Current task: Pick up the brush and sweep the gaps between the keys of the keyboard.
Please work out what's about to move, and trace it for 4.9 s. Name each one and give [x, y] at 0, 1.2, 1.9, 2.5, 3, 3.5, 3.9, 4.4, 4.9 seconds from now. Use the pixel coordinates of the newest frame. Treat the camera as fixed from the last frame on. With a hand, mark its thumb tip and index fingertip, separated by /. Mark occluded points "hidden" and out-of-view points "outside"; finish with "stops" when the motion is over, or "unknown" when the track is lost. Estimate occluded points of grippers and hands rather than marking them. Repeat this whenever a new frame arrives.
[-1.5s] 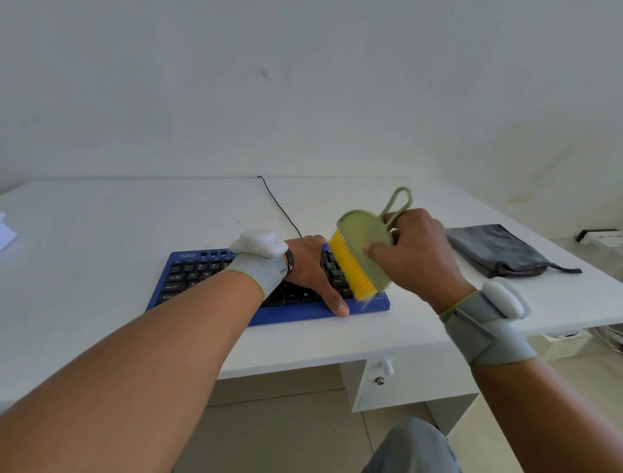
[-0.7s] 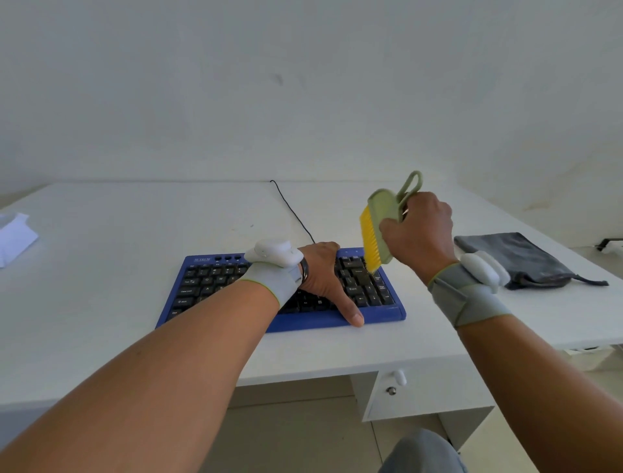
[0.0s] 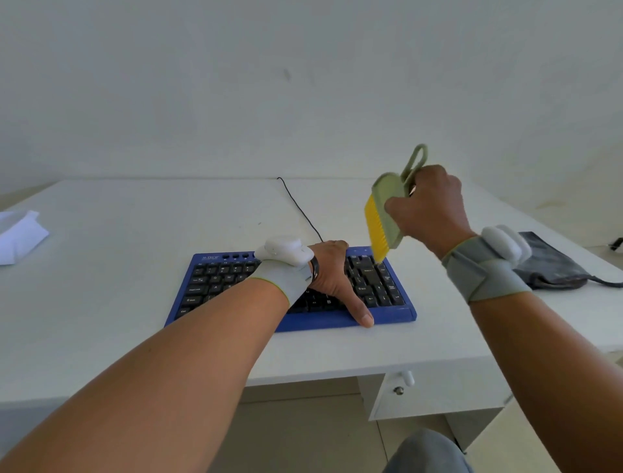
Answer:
green hand brush with yellow bristles: [386, 213] [367, 238] [387, 230] [345, 223] [326, 223] [316, 236] [316, 222] [317, 210] [318, 231]
left hand: [373, 316]/[346, 246] [373, 316]/[343, 221] [354, 314]/[326, 226] [308, 323]/[299, 232] [309, 324]/[295, 230] [308, 323]/[294, 226] [311, 322]/[293, 226] [311, 323]/[291, 228] [313, 321]/[297, 256]
right hand: [393, 198]/[405, 195] [374, 224]/[384, 226] [393, 220]/[406, 218] [354, 217]/[365, 225] [333, 219]/[341, 225] [322, 223]/[332, 224] [323, 214]/[333, 218] [326, 208]/[331, 207] [323, 232]/[333, 220]

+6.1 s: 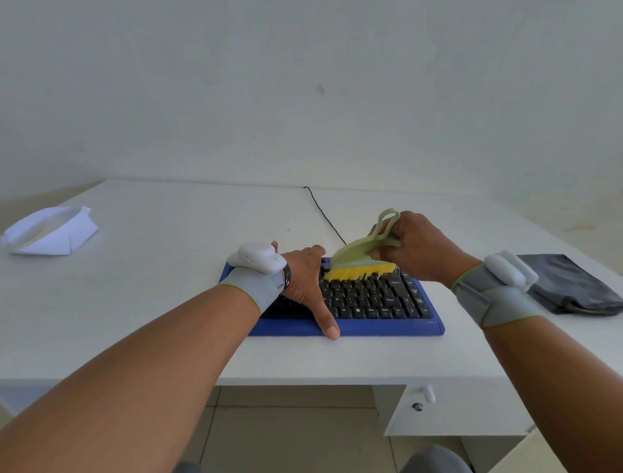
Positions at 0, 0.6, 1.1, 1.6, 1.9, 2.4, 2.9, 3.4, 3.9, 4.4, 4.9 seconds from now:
green hand brush with yellow bristles: [361, 257] [361, 257] [360, 254] [376, 248] [382, 260] [375, 261] [400, 258] [447, 266] [451, 287] [434, 307] [399, 301]
left hand: [341, 329]/[323, 257] [339, 330]/[323, 261] [340, 330]/[328, 261] [339, 327]/[323, 256] [339, 328]/[324, 255] [337, 329]/[323, 254] [368, 328]/[350, 243] [388, 337]/[372, 256] [383, 336]/[367, 254] [354, 337]/[345, 249] [355, 337]/[344, 245]
right hand: [373, 251]/[370, 243] [373, 253]/[373, 244] [374, 253]/[372, 247] [393, 247]/[388, 241] [399, 256]/[402, 251] [389, 259]/[388, 251] [419, 255]/[415, 250] [474, 266]/[469, 259] [473, 288]/[470, 279] [455, 303]/[445, 297] [423, 299]/[414, 295]

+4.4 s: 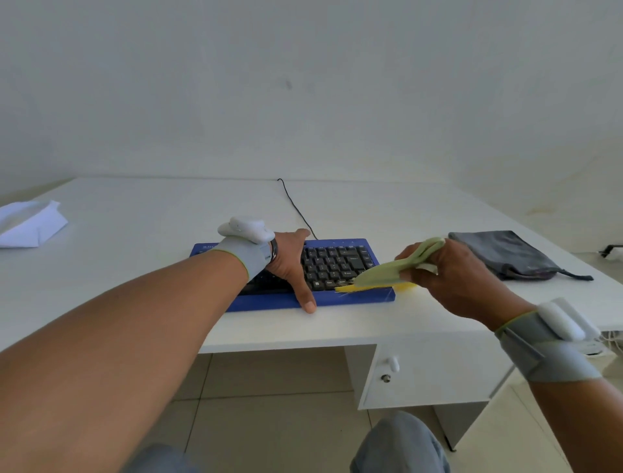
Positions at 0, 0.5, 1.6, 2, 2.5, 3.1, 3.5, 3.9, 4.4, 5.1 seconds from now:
green hand brush with yellow bristles: [384, 275] [350, 270] [380, 270] [273, 266] [317, 264] [331, 269] [239, 243] [286, 259] [224, 246] [221, 237]
left hand: [314, 307]/[309, 230] [315, 307]/[308, 227] [312, 303]/[304, 226] [239, 313]/[241, 230] [239, 311]/[240, 226] [241, 310]/[237, 226] [214, 314]/[206, 230] [215, 311]/[207, 226] [215, 315]/[204, 229] [208, 313]/[201, 235]
right hand: [402, 271]/[393, 265] [371, 267]/[363, 263] [403, 269]/[394, 264] [295, 260]/[286, 255] [337, 258]/[333, 257] [349, 265]/[347, 263] [252, 238]/[259, 238] [296, 256]/[293, 244] [231, 240]/[234, 227] [230, 227]/[230, 212]

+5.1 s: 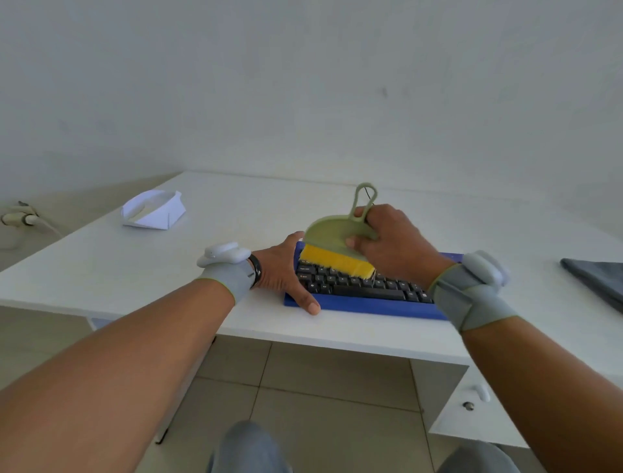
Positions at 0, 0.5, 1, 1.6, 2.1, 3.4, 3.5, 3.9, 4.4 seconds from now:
green hand brush with yellow bristles: [339, 240] [373, 262] [316, 226] [326, 231] [331, 239] [321, 259] [309, 259] [349, 251] [326, 230]
left hand: [321, 311]/[305, 236] [303, 312]/[297, 245] [306, 309]/[298, 241] [306, 309]/[296, 241] [307, 310]/[296, 241] [305, 308]/[295, 243] [305, 308]/[296, 248] [295, 304]/[297, 259] [290, 305]/[295, 265]
right hand: [350, 231]/[348, 217] [380, 251]/[379, 231] [332, 224]/[328, 220] [334, 226]/[334, 212] [335, 231]/[335, 217] [323, 252]/[320, 229] [313, 250]/[309, 230] [358, 240]/[364, 241] [332, 218]/[343, 225]

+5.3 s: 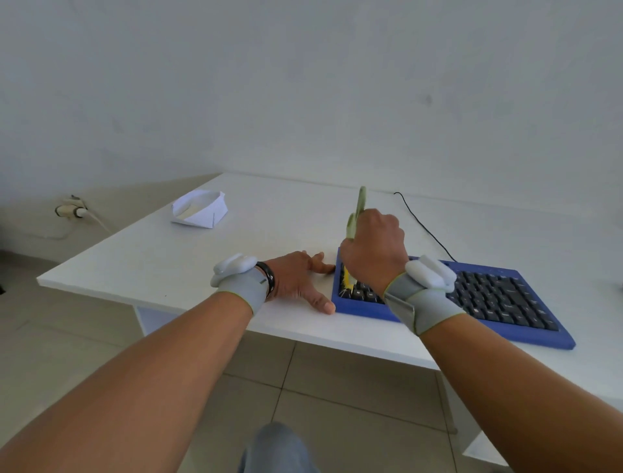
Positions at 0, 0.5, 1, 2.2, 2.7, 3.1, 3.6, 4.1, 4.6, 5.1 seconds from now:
green hand brush with yellow bristles: [349, 242] [364, 240] [361, 228] [370, 258] [369, 262] [373, 247] [374, 233] [378, 231] [371, 236] [392, 236]
left hand: [335, 310]/[336, 268] [335, 309]/[336, 264] [337, 307]/[336, 263] [350, 319]/[341, 254] [351, 318]/[342, 254] [351, 320]/[342, 255] [352, 318]/[341, 252] [350, 318]/[340, 253] [351, 318]/[343, 260] [352, 315]/[345, 262]
right hand: [354, 234]/[361, 230] [370, 232]/[381, 233] [370, 224]/[380, 225] [373, 242]/[384, 241] [373, 254]/[381, 250] [378, 241]/[387, 237] [379, 226]/[389, 226] [386, 224]/[392, 216] [377, 236]/[382, 219] [399, 233]/[403, 218]

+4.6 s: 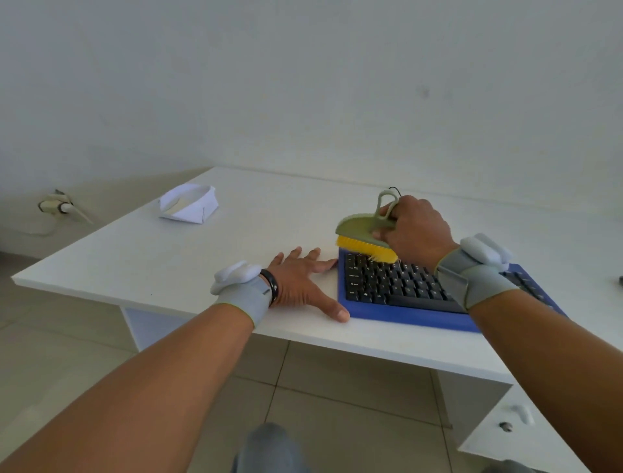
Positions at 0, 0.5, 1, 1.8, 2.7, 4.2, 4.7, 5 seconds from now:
green hand brush with yellow bristles: [366, 232] [388, 232] [421, 231] [438, 226] [416, 217] [433, 243] [439, 243] [423, 240]
left hand: [346, 317]/[338, 257] [347, 313]/[339, 258] [350, 311]/[341, 257] [395, 292]/[375, 230] [378, 312]/[377, 243] stops
right hand: [372, 232]/[378, 214] [395, 229]/[399, 213] [425, 228]/[430, 211] [443, 217]/[451, 215] [419, 207]/[420, 200] [436, 234]/[434, 229] [441, 234]/[441, 228] [428, 230]/[426, 219]

